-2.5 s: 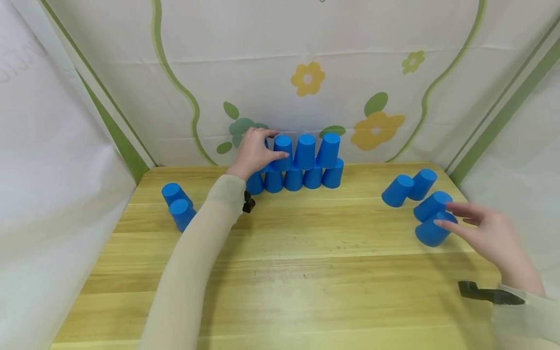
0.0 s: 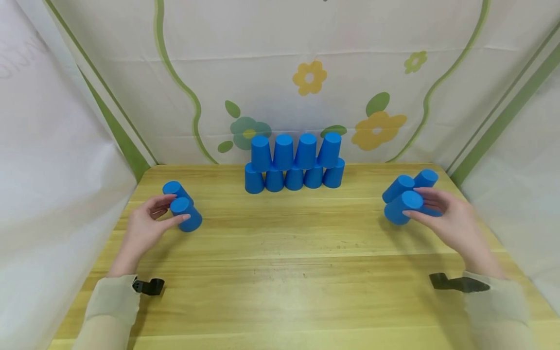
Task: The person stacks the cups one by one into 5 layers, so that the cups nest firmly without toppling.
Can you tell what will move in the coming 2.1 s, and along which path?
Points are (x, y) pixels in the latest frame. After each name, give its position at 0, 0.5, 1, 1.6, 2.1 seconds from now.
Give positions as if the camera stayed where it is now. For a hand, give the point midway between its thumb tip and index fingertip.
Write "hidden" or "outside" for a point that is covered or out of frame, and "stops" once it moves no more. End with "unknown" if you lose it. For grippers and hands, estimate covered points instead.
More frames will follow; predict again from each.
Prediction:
blue plastic cup: (403, 208) (374, 206) (355, 192) (342, 138) (327, 119)
right hand: (416, 202) (381, 198) (360, 182) (350, 127) (335, 105)

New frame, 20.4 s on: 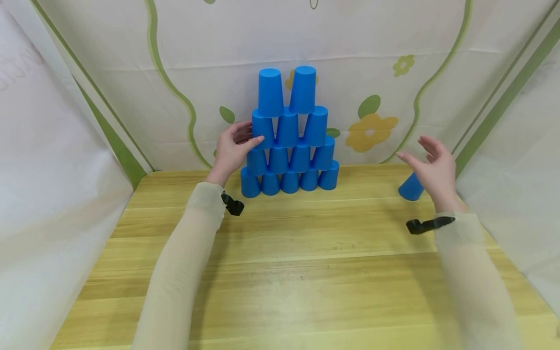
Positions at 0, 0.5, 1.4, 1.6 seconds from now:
blue plastic cup: (411, 188) (411, 188) (412, 157) hidden
right hand: (415, 142) (427, 178) (419, 156) unknown

